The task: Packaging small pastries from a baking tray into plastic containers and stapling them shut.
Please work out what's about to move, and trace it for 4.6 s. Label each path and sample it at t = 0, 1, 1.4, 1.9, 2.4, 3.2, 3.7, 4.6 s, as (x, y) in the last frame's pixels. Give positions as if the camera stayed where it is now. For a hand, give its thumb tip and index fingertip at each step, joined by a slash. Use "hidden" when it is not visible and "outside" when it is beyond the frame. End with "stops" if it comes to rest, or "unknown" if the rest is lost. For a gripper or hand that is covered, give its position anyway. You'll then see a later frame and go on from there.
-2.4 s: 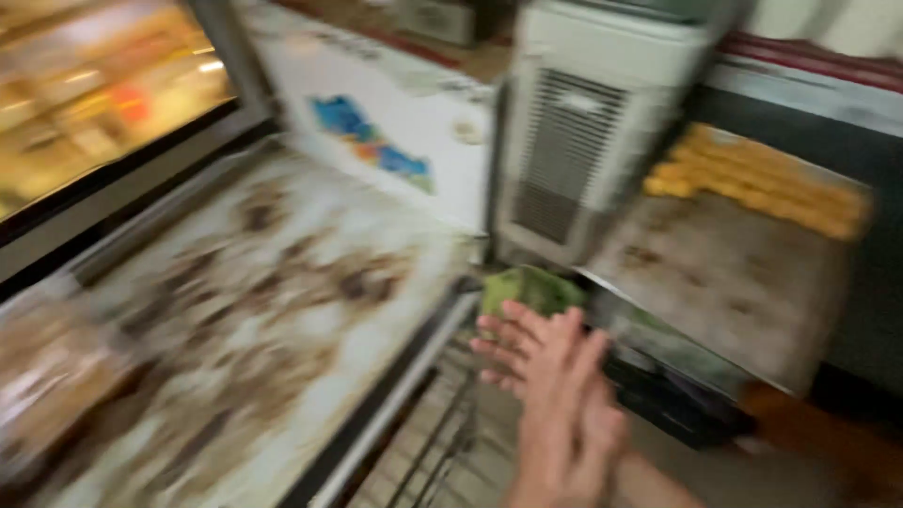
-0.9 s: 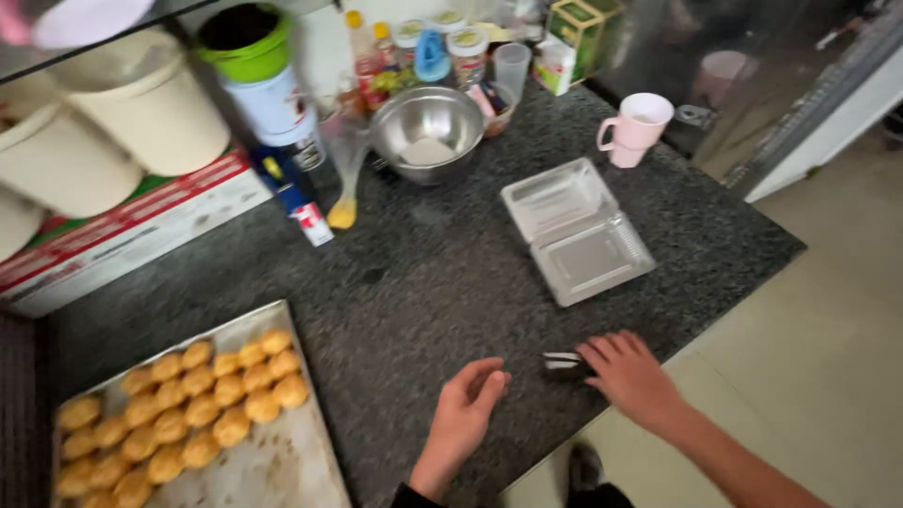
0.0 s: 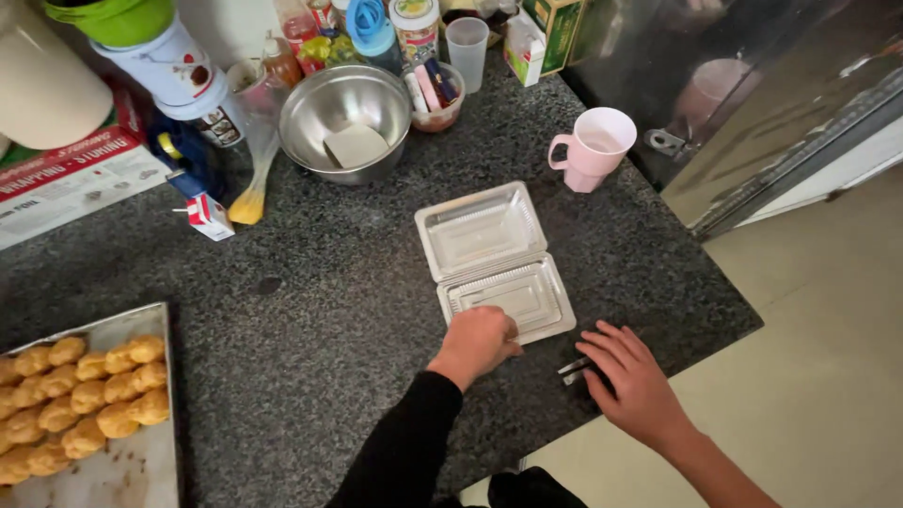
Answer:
black and silver stapler: (581, 370) (607, 355) (606, 356) (606, 356) (606, 356) hidden hidden hidden
clear plastic clamshell container: (494, 265) (489, 264) (490, 266) (485, 229) (318, 389) (294, 388) stops
golden puff pastry: (117, 421) (117, 421) (117, 421) (117, 421) (117, 421) (117, 421) (114, 414) (160, 436)
golden puff pastry: (150, 408) (150, 408) (150, 408) (150, 408) (150, 408) (150, 408) (145, 410) (269, 346)
left hand: (519, 353)/(509, 340) (534, 343)/(522, 334) (535, 320)/(518, 320) (496, 220)/(496, 218) (363, 469)/(367, 439) outside/(112, 500) (92, 434)/(63, 418) (140, 443)/(107, 421)
right hand: (586, 372)/(575, 344) (550, 375)/(545, 365) (540, 359)/(537, 345) (487, 342)/(492, 304) (458, 331)/(459, 302) (158, 423)/(142, 389) (145, 425)/(133, 401) (263, 348)/(272, 322)

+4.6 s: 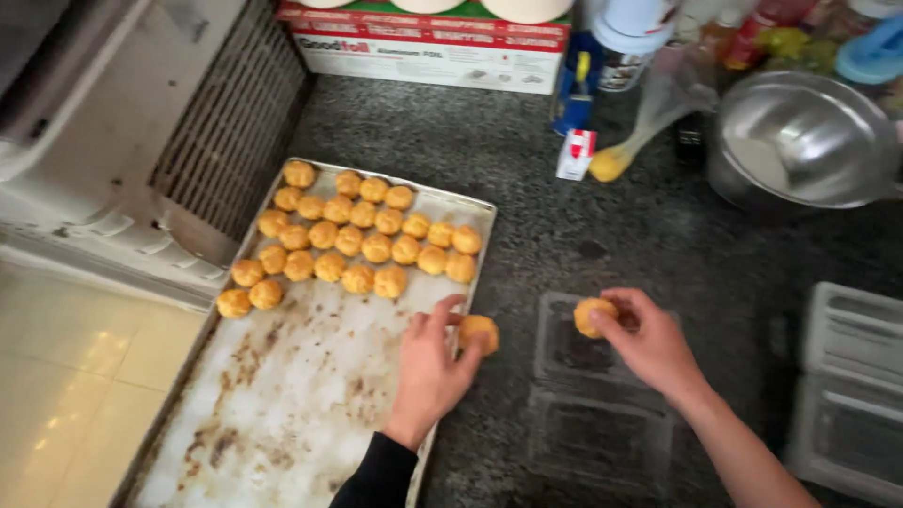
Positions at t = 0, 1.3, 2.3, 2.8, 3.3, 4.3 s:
golden puff pastry: (478, 334) (558, 364) (553, 360) stops
golden puff pastry: (594, 316) (592, 367) stops
golden puff pastry: (329, 265) (329, 265) (330, 261) (329, 297) (275, 352) (449, 344)
golden puff pastry: (298, 265) (298, 265) (298, 265) (298, 265) (293, 262) (604, 301)
left hand: (484, 338)/(464, 298) (559, 353)/(555, 328) (322, 271)/(323, 247) (326, 312)/(315, 290) (276, 354)/(253, 329) (454, 354)/(445, 320)
right hand: (595, 316)/(604, 294) (592, 358)/(600, 340) (385, 302)/(388, 268) (364, 300)/(383, 268) (287, 275)/(288, 241) (605, 300)/(617, 285)

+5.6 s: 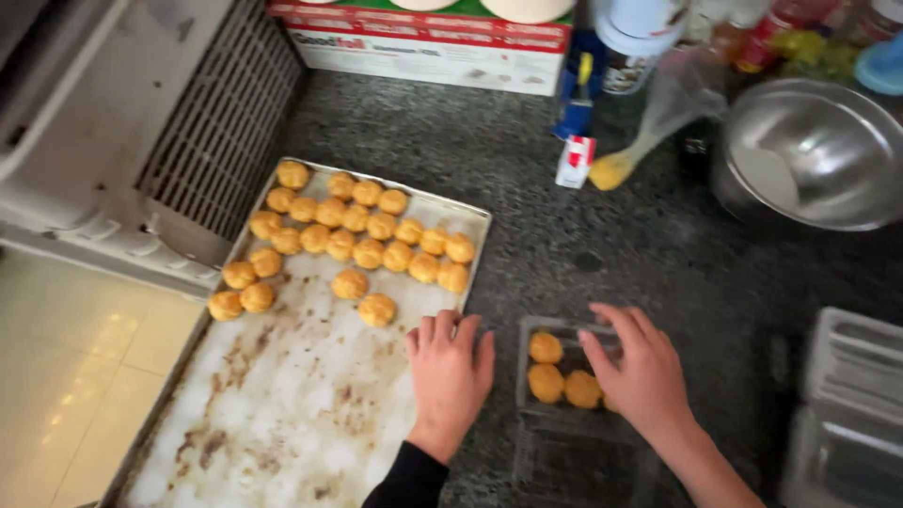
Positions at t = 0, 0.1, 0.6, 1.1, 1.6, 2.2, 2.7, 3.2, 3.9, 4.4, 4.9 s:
golden puff pastry: (367, 192) (367, 192) (367, 192) (367, 192) (362, 189) (372, 169) (576, 271) (577, 350) stops
left hand: (490, 337)/(479, 323) (452, 321)/(443, 308) (357, 288)/(351, 275) (355, 284)/(351, 275) (306, 266)/(301, 255) (318, 271)/(315, 260) (409, 337)/(407, 321) (443, 370)/(441, 351) (382, 346)/(376, 327) (322, 276)/(319, 261) (221, 297)/(220, 287)
right hand: (584, 337)/(589, 309) (544, 302)/(546, 280) (446, 249)/(453, 231) (413, 216)/(411, 190) (356, 196)/(359, 178) (372, 169)/(377, 150) (587, 273)/(595, 253) (588, 345)/(600, 338) (546, 287)/(549, 279) (400, 199)/(375, 189) (403, 202)/(379, 199)

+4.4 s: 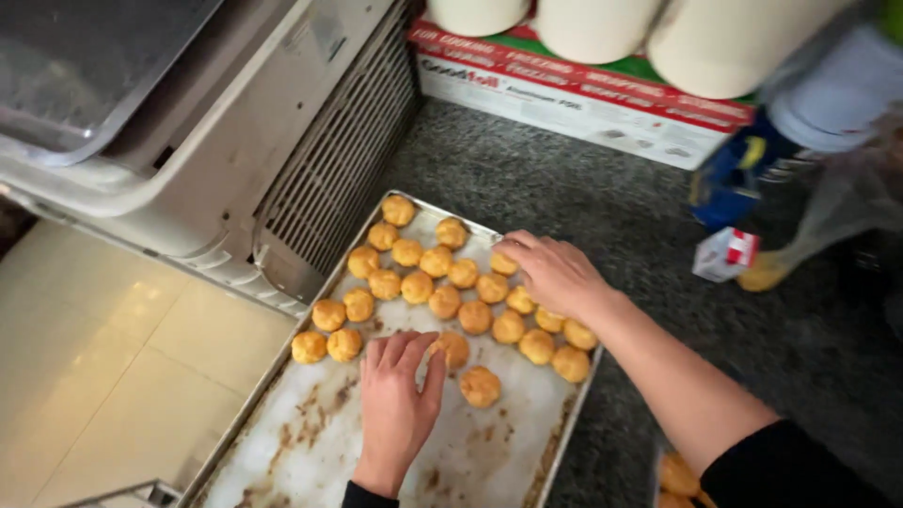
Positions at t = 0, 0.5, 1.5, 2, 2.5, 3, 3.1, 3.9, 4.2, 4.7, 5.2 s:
golden puff pastry: (504, 260) (503, 262) (577, 405) (580, 457) (602, 477) (604, 506) outside outside outside outside outside
golden puff pastry: (309, 346) (309, 346) (311, 363) (323, 406) stops
golden puff pastry: (344, 344) (344, 344) (344, 344) (344, 344) (346, 346) (465, 433) (503, 464) (488, 485) (494, 483) outside outside
left hand: (441, 355)/(437, 335) (320, 355)/(319, 342) (321, 381)/(308, 359) (337, 424)/(325, 389) (352, 368)/(340, 339) (477, 465)/(464, 406) (518, 500)/(507, 440) (477, 497)/(452, 468) (468, 498)/(501, 465) outside outside
right hand: (523, 268)/(493, 250) (521, 269)/(492, 260) (586, 419)/(583, 379) (592, 471)/(580, 431) (616, 482)/(602, 442) outside/(599, 463) outside/(607, 476) outside outside outside outside

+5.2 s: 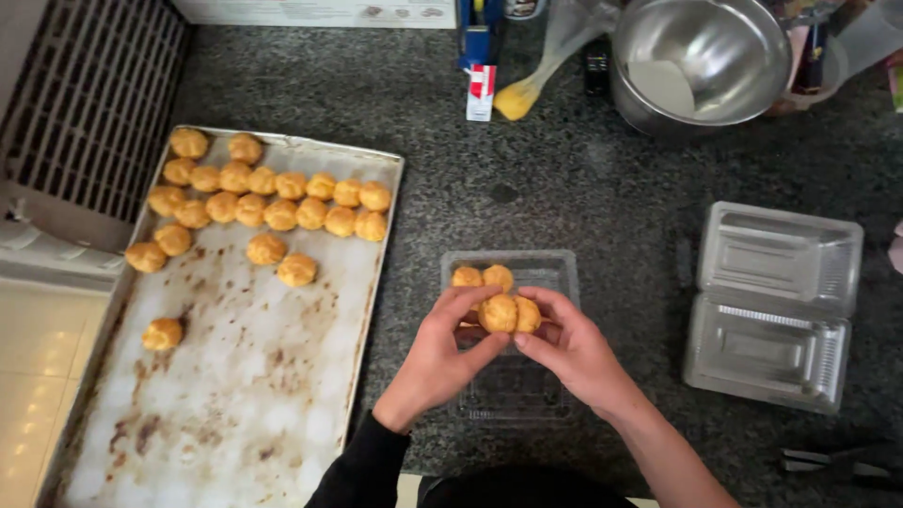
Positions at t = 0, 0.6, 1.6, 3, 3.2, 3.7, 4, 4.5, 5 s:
black and silver stapler: (832, 464) (832, 464) (832, 464) (635, 497) outside outside outside outside outside
clear plastic clamshell container: (508, 339) (508, 339) (508, 335) (472, 422) (482, 400) (497, 410) (523, 442) stops
golden puff pastry: (525, 315) (579, 236) outside stops
golden puff pastry: (498, 312) (554, 240) outside stops
left hand: (504, 336)/(501, 289) (535, 288)/(535, 221) (555, 407)/(557, 387) (407, 446)/(380, 397) (469, 402)/(446, 362) (514, 418)/(507, 376) (534, 461)/(548, 415) (537, 469)/(546, 417) (540, 473)/(547, 418)
right hand: (518, 337)/(519, 295) (561, 292)/(567, 243) (651, 344)/(651, 325) (675, 480)/(615, 451) (653, 482)/(580, 482) (650, 492)/(586, 503) (608, 507)/outside (591, 503)/outside (574, 500)/outside

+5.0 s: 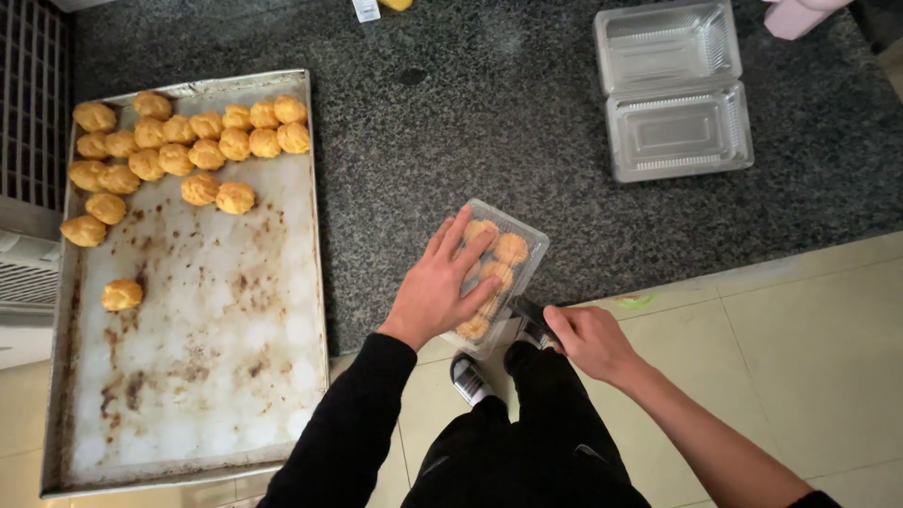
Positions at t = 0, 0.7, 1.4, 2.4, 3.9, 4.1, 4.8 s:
black and silver stapler: (533, 317) (532, 319) (601, 327) (533, 345) (603, 318) (601, 314) (553, 324)
clear plastic clamshell container: (488, 277) (489, 277) (469, 260) (477, 249) (468, 273) (434, 270) (427, 280)
left hand: (500, 284)/(492, 235) (499, 282)/(492, 234) (465, 330)/(459, 347) (500, 319)/(502, 329) (394, 301)/(396, 308) (372, 229)/(373, 234) (507, 268)/(500, 273)
right hand: (543, 309)/(559, 347) (545, 312)/(560, 346) (571, 346)/(569, 304) (546, 330)/(546, 373) (585, 339)/(578, 299) (587, 324)/(578, 326) (562, 311)/(568, 357)

